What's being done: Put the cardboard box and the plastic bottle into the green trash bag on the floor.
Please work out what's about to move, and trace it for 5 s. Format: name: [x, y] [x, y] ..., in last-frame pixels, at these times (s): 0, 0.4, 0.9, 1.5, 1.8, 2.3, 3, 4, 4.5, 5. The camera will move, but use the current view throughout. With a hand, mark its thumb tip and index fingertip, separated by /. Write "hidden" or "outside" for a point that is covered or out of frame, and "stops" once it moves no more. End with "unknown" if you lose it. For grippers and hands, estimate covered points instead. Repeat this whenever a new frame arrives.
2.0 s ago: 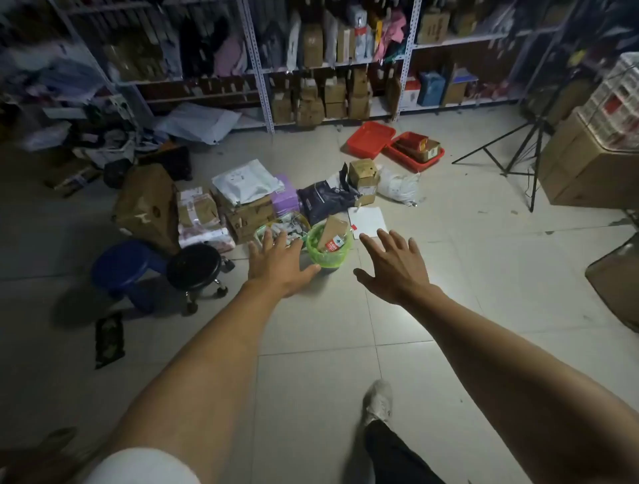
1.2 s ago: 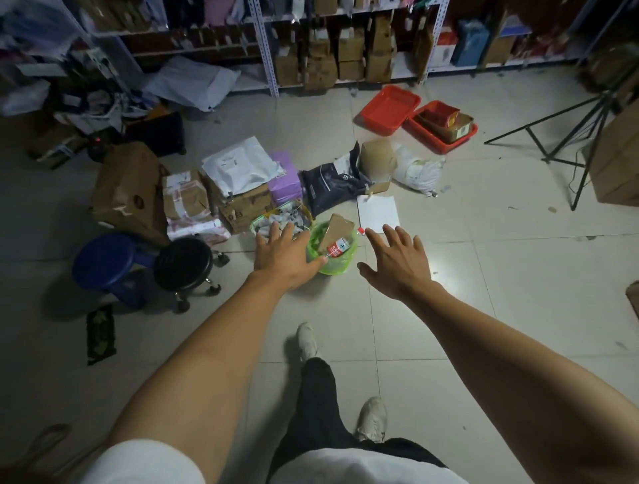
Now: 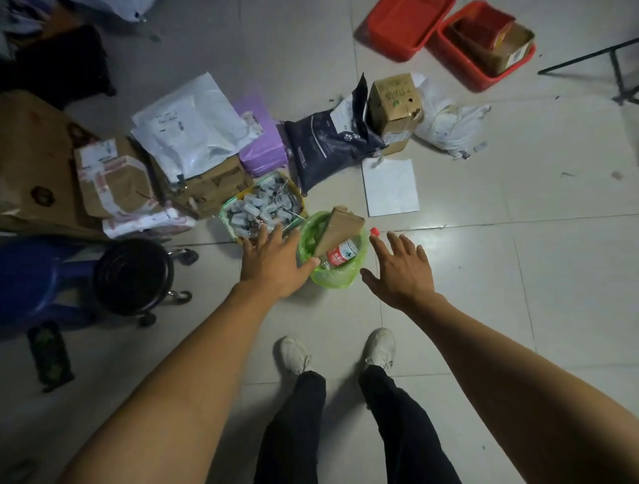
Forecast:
left hand: [316, 257]/[296, 225] [324, 254]/[310, 233] [330, 242]/[319, 222] [329, 243]/[320, 223] [328, 242]/[320, 223] [325, 237]/[319, 222] [334, 246]/[322, 222] [337, 250]/[323, 220] stops
right hand: [360, 270]/[373, 233] [354, 247]/[364, 222] [341, 239]/[347, 217] [340, 239]/[345, 218] [341, 237]/[346, 217] [374, 218]/[375, 210] [357, 221]/[364, 211] [337, 234]/[353, 212] [361, 223]/[362, 214] [363, 226]/[360, 231]

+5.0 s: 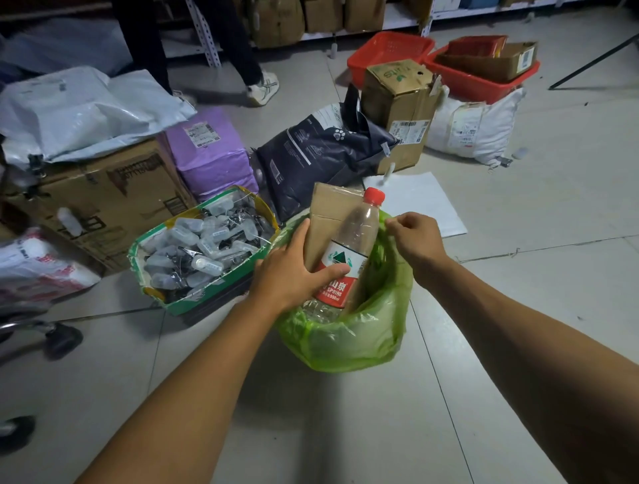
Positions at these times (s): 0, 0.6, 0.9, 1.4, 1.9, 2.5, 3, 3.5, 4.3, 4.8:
green plastic trash bag: [344, 324] [364, 310] [366, 303] [372, 288] [362, 281] [350, 289] [349, 291] [341, 282] [340, 274] [340, 275]
plastic bottle with red label: [344, 259] [360, 246] [361, 247] [359, 245] [352, 241] [366, 246] stops
flattened brown cardboard box: [329, 220] [338, 212] [342, 210] [345, 207] [343, 202] [350, 214] stops
left hand: [347, 264]/[304, 216] [366, 246]/[311, 210] [367, 248]/[314, 207] [365, 248]/[320, 207] [348, 232]/[320, 210] [277, 233]/[283, 247] [289, 241]/[290, 254] [270, 224]/[278, 236] [297, 194]/[294, 191] [278, 186]/[285, 182]
right hand: [389, 220]/[385, 233] [403, 262]/[397, 269] [414, 248]/[403, 235] [412, 209]/[410, 188] [371, 185]/[373, 150] [390, 190]/[389, 159] [391, 194]/[390, 164] [391, 195]/[390, 164] [385, 180]/[387, 144] [378, 187]/[391, 144]

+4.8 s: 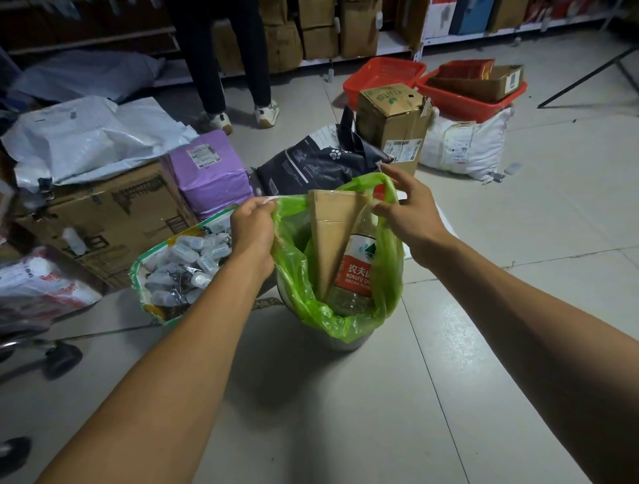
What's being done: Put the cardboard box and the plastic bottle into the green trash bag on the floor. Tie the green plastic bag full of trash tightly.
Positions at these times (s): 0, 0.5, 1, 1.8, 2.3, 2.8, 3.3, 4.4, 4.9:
green plastic trash bag: [334, 289] [341, 288] [343, 284] [344, 272] [337, 272] [339, 271] [336, 262] [338, 247] [339, 243]
left hand: [274, 204]/[281, 201] [295, 189]/[302, 189] [291, 191]/[298, 187] [276, 190]/[279, 215] [253, 184]/[251, 212] [261, 183]/[265, 194] [244, 158]/[255, 169] [284, 122]/[295, 131] [303, 97]/[309, 106]
right hand: [370, 204]/[381, 163] [389, 229]/[402, 221] [394, 259]/[378, 233] [394, 214]/[389, 209] [405, 172]/[396, 183] [395, 186]/[394, 192] [404, 149]/[404, 163] [352, 125]/[351, 126] [354, 97]/[350, 98]

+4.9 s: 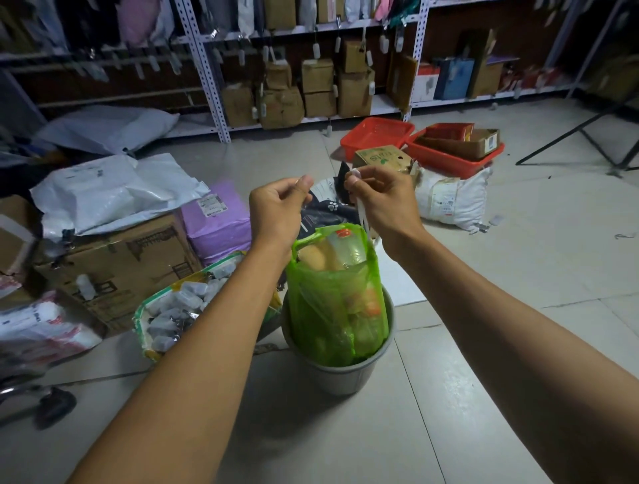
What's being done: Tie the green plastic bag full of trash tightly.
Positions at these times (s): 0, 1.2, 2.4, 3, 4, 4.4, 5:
left hand: [307, 176]/[311, 183] [310, 192]/[316, 196] [317, 231]/[322, 247] [335, 235]/[330, 257] [319, 226]/[321, 232] [322, 240]/[321, 232] [312, 247]/[318, 239]
right hand: [349, 179]/[346, 179] [304, 227]/[304, 221] [325, 233]/[321, 230] [338, 232]/[326, 222] [334, 237]/[332, 239] [326, 243]/[325, 243] [323, 236]/[312, 230]

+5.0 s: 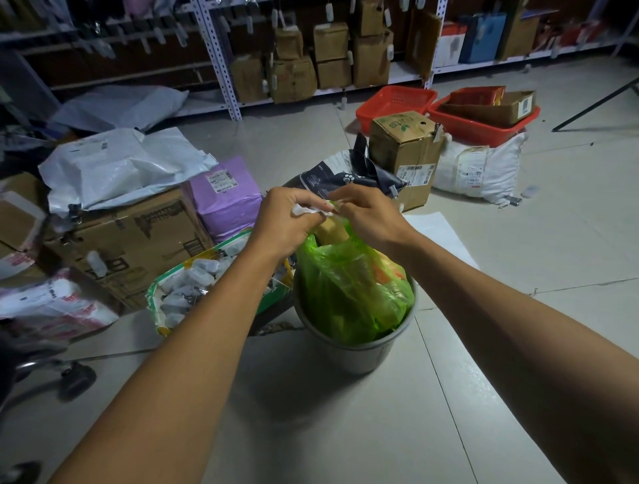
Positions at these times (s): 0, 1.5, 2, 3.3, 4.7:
left hand: [327, 215]/[334, 206] [301, 194]/[317, 199] [303, 188]/[298, 219] [277, 229]/[276, 247] [288, 222]/[293, 223]
right hand: [338, 202]/[327, 197] [335, 204]/[332, 205] [341, 204]/[340, 205] [413, 216]/[409, 220] [404, 217]/[418, 221]

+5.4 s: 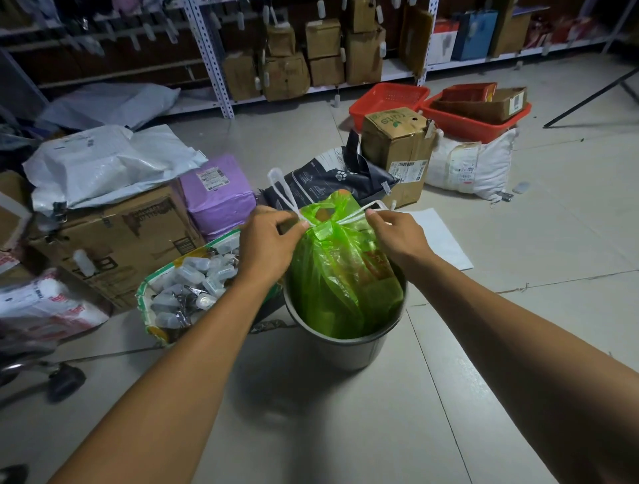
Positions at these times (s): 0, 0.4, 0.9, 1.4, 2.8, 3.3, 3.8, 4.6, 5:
left hand: [306, 221]/[300, 216] [317, 214]/[315, 208] [313, 203]/[316, 207] [309, 203]/[314, 208] [332, 210]/[337, 221] [320, 206]/[324, 226] [316, 205]/[322, 222] [316, 219]/[305, 212] [316, 220]/[305, 215]
right hand: [368, 206]/[365, 218] [348, 201]/[349, 205] [344, 200]/[337, 200] [341, 204]/[337, 208] [345, 204]/[334, 181] [322, 219]/[320, 210] [318, 217]/[325, 213] [315, 217]/[315, 214] [312, 212]/[313, 219]

